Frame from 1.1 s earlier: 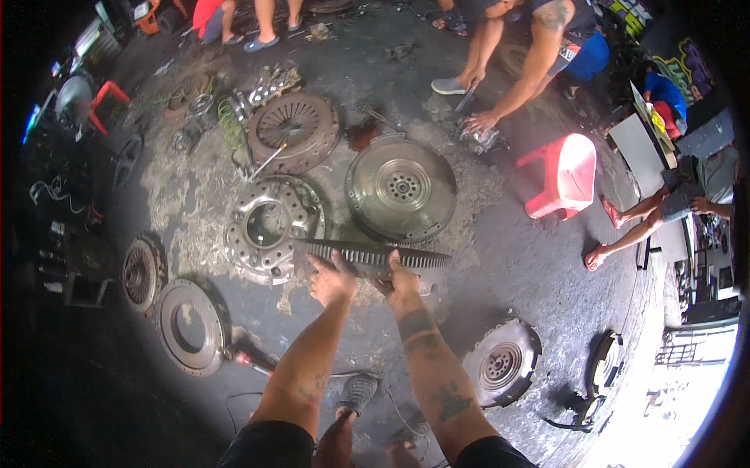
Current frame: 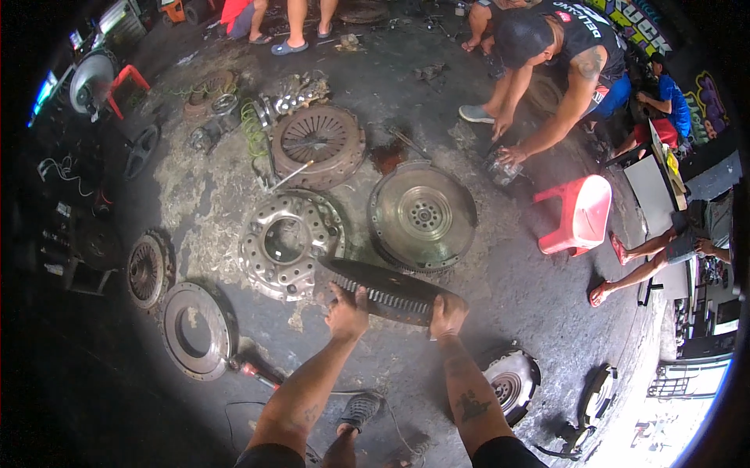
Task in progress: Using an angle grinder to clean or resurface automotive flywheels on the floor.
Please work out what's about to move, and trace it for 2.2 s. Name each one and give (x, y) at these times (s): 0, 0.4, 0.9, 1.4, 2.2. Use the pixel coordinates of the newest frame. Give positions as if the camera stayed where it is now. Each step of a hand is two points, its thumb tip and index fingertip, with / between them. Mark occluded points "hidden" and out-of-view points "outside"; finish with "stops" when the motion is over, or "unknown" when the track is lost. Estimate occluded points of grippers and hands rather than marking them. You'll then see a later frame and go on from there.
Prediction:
dark toothed flywheel: (391, 294) (409, 285) (416, 285) (416, 282) (426, 281)
left hand: (364, 291)/(331, 285) (399, 278)/(392, 262) (409, 285)/(399, 277) stops
right hand: (440, 298)/(443, 299) (464, 279)/(462, 290) (468, 287)/(466, 291) stops

